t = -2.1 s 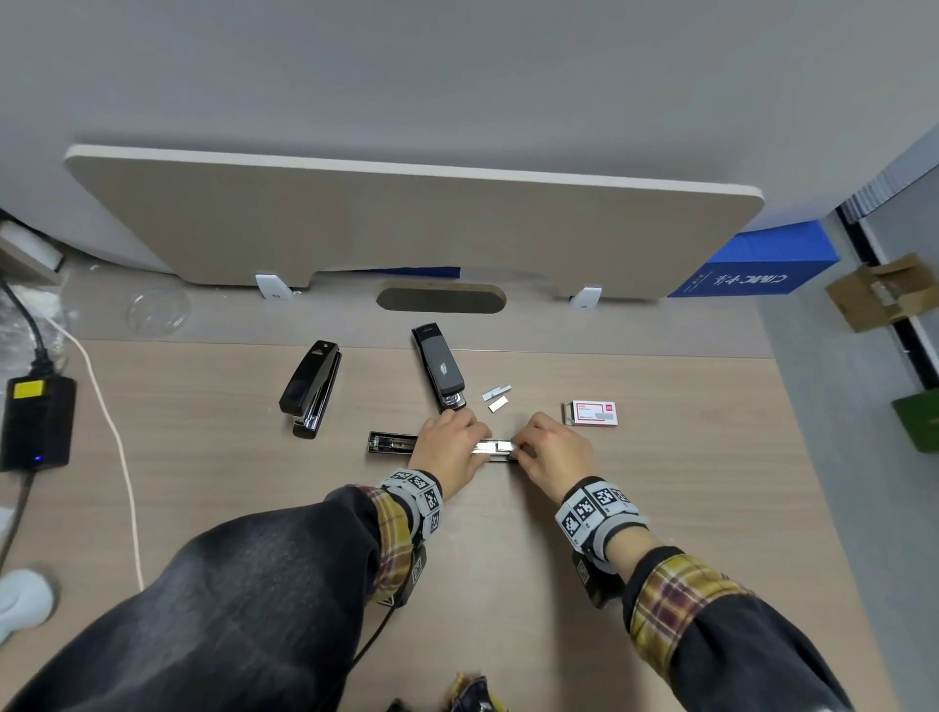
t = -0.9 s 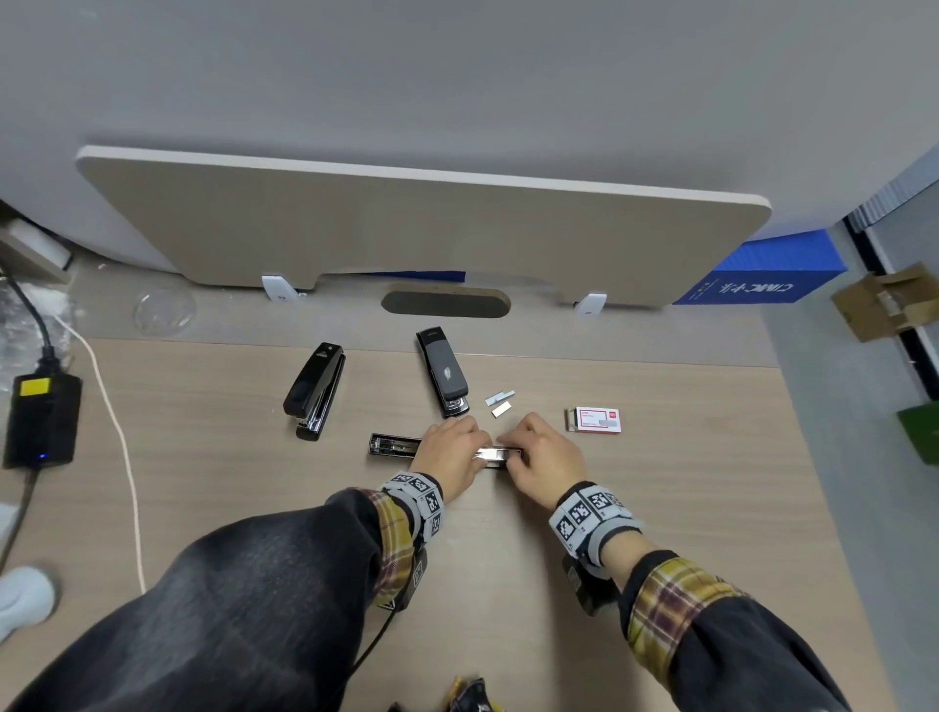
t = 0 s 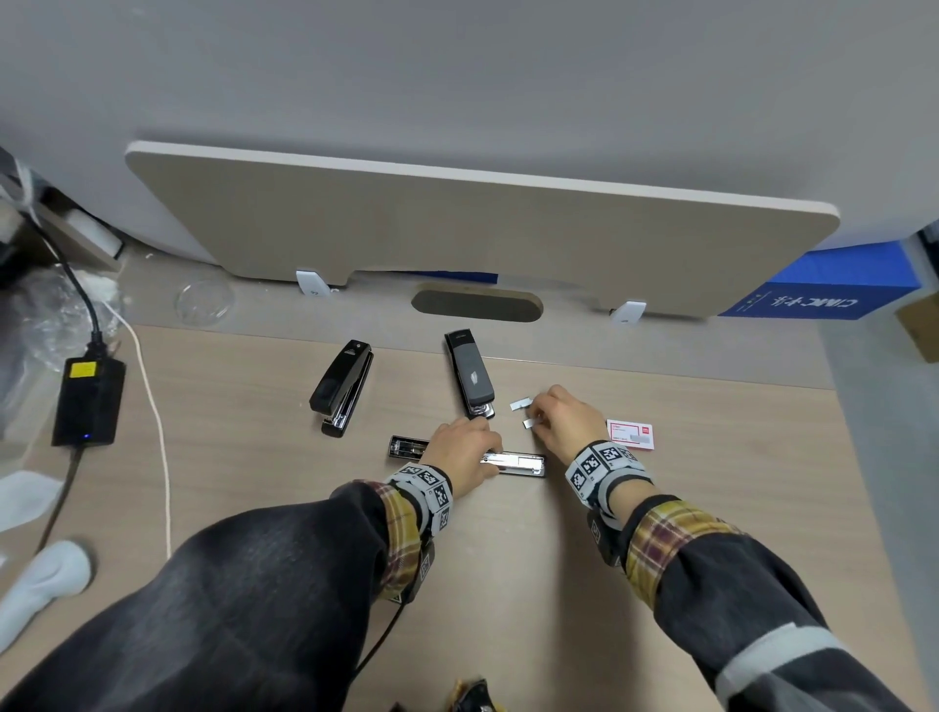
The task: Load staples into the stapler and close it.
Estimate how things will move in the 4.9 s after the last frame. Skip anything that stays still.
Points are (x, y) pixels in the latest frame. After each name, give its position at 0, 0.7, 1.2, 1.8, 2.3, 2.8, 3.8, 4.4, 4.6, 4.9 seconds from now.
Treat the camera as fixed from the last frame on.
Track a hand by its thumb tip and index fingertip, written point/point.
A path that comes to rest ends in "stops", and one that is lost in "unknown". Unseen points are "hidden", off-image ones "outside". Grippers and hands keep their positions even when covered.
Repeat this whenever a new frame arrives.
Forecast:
short silver staple strip: (530, 423) (520, 456) (498, 458) hidden hidden hidden hidden (514, 456) (510, 462) hidden
left hand: (499, 466)/(499, 448) (498, 471)/(498, 452) (494, 469)/(494, 446) (494, 468)/(494, 450) (495, 470)/(489, 451) (483, 467)/(478, 463) (509, 461)/(498, 452) (487, 475)/(483, 447) (479, 467)/(481, 448) (482, 467)/(482, 450)
right hand: (537, 424)/(533, 419) (526, 458)/(522, 453) (509, 463)/(506, 458) (521, 471)/(515, 467) (520, 470)/(526, 472) (504, 467)/(506, 468) (518, 458)/(524, 442) (526, 465)/(531, 461) (521, 467)/(523, 461) (516, 467)/(519, 463)

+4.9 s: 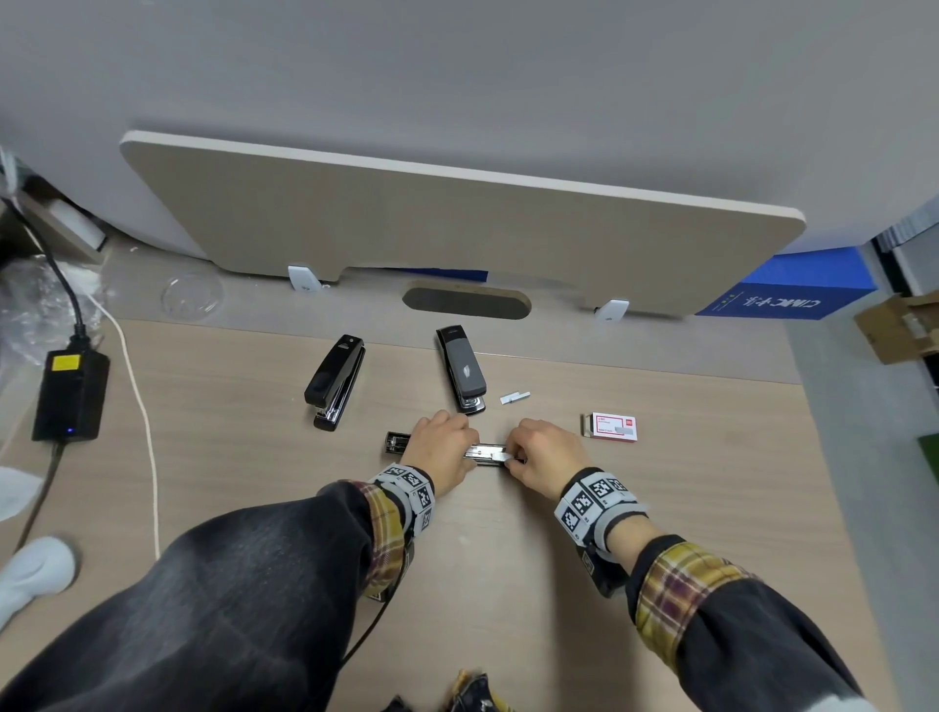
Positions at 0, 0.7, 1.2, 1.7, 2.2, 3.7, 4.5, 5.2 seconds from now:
small black flip-open stapler: (478, 454) (478, 452) (479, 454) (459, 447) (459, 448) (478, 455) (477, 454) (459, 451)
left hand: (474, 458)/(474, 442) (475, 456)/(474, 440) (480, 457)/(477, 441) (498, 454)/(494, 452) (501, 447)/(496, 440) (463, 457)/(490, 446) (476, 462)/(486, 446) (500, 438)/(496, 454)
right hand: (508, 457)/(510, 454) (509, 451)/(511, 448) (507, 456)/(510, 450) (506, 451)/(512, 451) (511, 447)/(512, 450) (498, 455)/(506, 453) (507, 482)/(513, 468) (509, 447)/(517, 450)

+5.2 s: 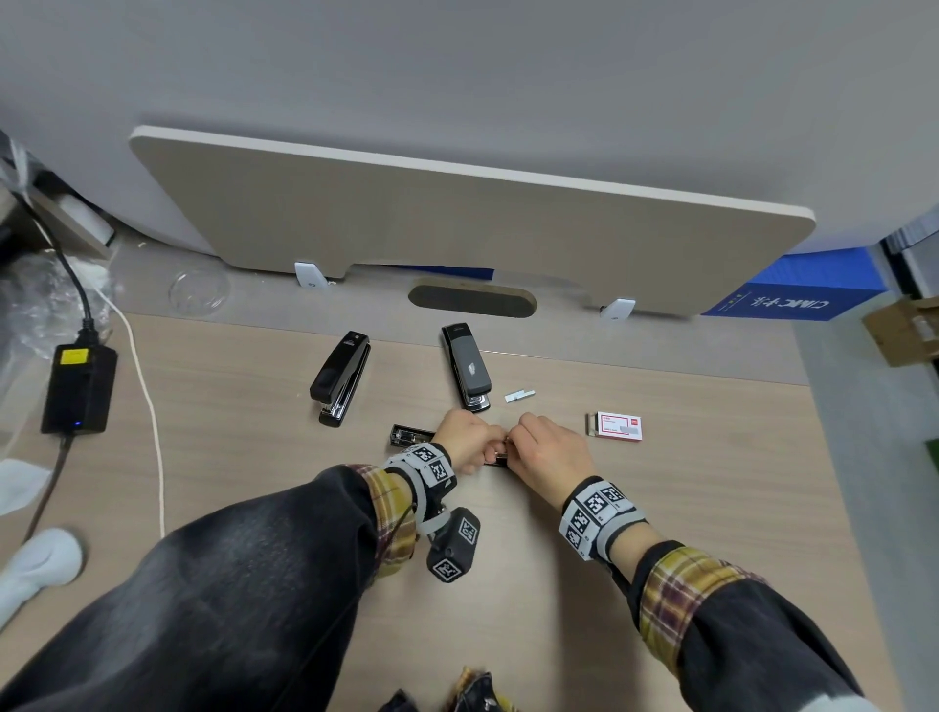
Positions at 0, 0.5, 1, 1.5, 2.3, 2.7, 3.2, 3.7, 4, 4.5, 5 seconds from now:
small black flip-open stapler: (464, 448) (477, 454) stops
left hand: (505, 435)/(500, 452) (496, 436)/(494, 449) (472, 421)/(468, 436) (477, 434)/(473, 447) (474, 451)/(471, 447) stops
right hand: (513, 445)/(521, 447) (499, 449)/(508, 450) (509, 452)/(514, 450) (509, 460)/(520, 456) (516, 465)/(522, 455) (510, 473)/(513, 459) (521, 477)/(513, 464) (510, 467)/(501, 459) (514, 474)/(513, 465) (525, 466)/(510, 456) (533, 468)/(529, 467)

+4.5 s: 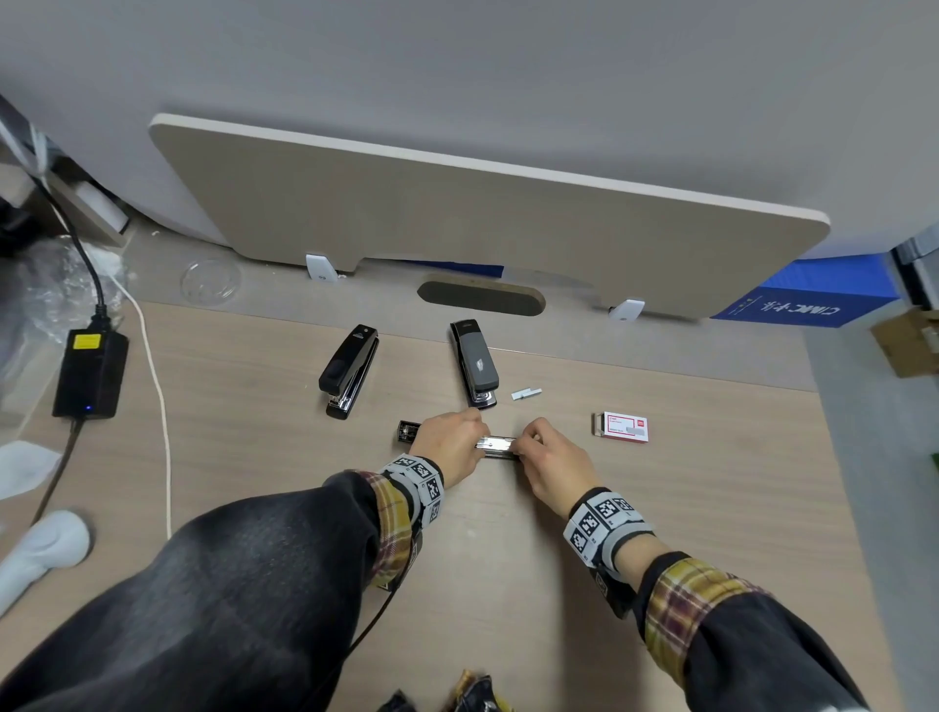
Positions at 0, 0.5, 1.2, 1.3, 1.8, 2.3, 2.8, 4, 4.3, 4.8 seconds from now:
short silver staple strip: hidden hidden (544, 434) (539, 435) (526, 442) hidden hidden hidden hidden hidden
left hand: (484, 445)/(486, 440) (482, 445)/(483, 442) (500, 446)/(491, 432) (513, 438)/(499, 439) (516, 446)/(517, 441) (504, 460)/(504, 439) (498, 456)/(501, 446) stops
right hand: (530, 464)/(516, 453) (538, 466)/(534, 465) (550, 446)/(556, 444) (546, 446)/(553, 444) (528, 452)/(530, 441) (546, 465)/(550, 463) (542, 454)/(549, 457) (522, 458)/(531, 456) (532, 459)/(529, 455) (530, 479)/(516, 458)

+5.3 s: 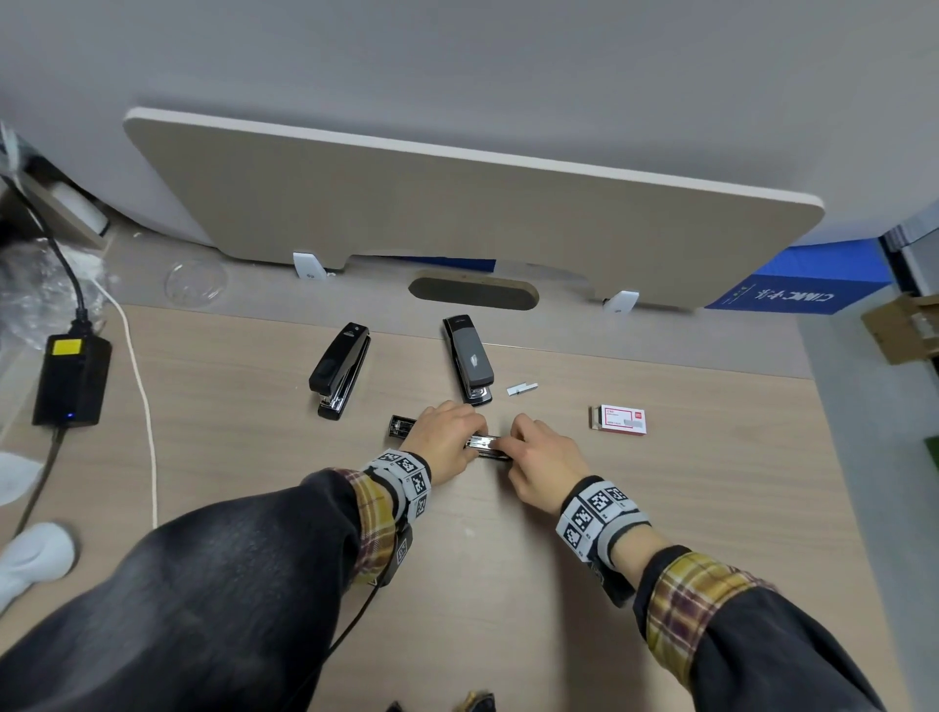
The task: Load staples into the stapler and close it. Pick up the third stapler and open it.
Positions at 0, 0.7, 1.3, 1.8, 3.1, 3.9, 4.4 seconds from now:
small black flip-open stapler: (478, 443) (489, 446) (515, 453) (513, 449) (432, 370) (439, 361) (439, 361)
glossy black stapler with sliding tray: (339, 368) (339, 368) (339, 368) (339, 368) (327, 362) (406, 436) (486, 457)
left hand: (477, 448)/(483, 432) (469, 437)/(478, 418) (512, 459)/(513, 438) (509, 463)/(508, 441) (393, 336)/(396, 333) (366, 434)/(395, 428) (463, 465)/(483, 446)
right hand: (518, 469)/(498, 451) (526, 455)/(532, 451) (553, 459)/(543, 456) (532, 444)/(537, 446) (437, 404)/(441, 387) (444, 441)/(441, 439) (520, 459)/(511, 456)

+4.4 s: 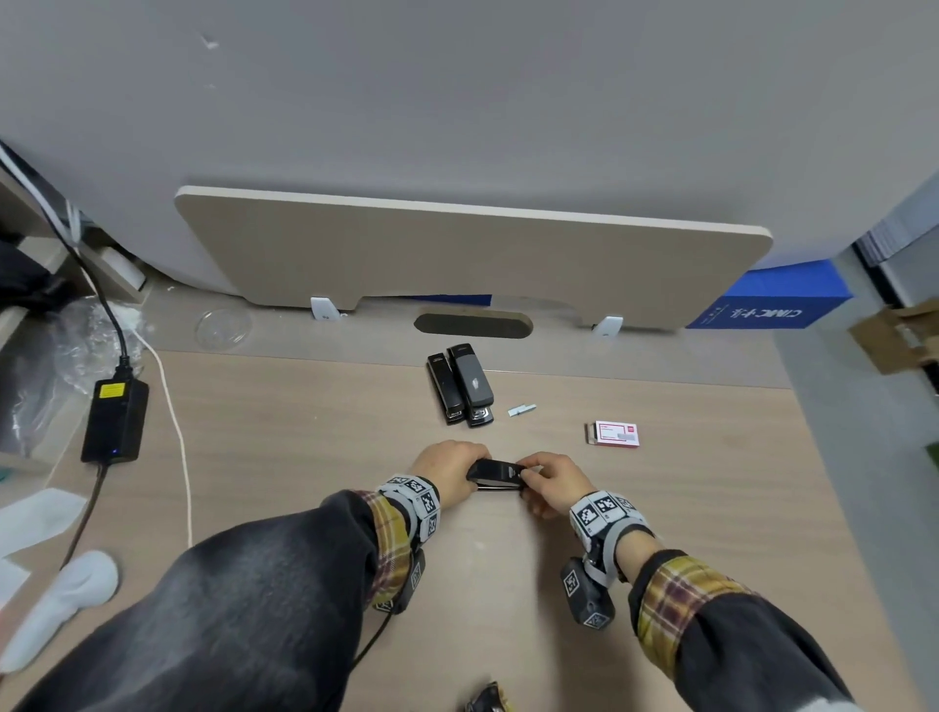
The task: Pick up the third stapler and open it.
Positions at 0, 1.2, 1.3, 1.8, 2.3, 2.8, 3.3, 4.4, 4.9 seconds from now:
left hand: (471, 480)/(489, 463) (472, 482)/(467, 464) (471, 483)/(464, 465) (436, 486)/(439, 466) (384, 451)/(402, 438) (485, 480)/(475, 464) (485, 483)/(482, 459) (428, 501)/(409, 490) (464, 473)/(516, 464)
right hand: (523, 473)/(515, 471) (525, 476)/(516, 474) (525, 478)/(524, 476) (521, 478)/(528, 493) (520, 480)/(530, 487) (519, 483)/(532, 477) (518, 490)/(536, 483) (518, 461)/(490, 455) (517, 520)/(518, 526)

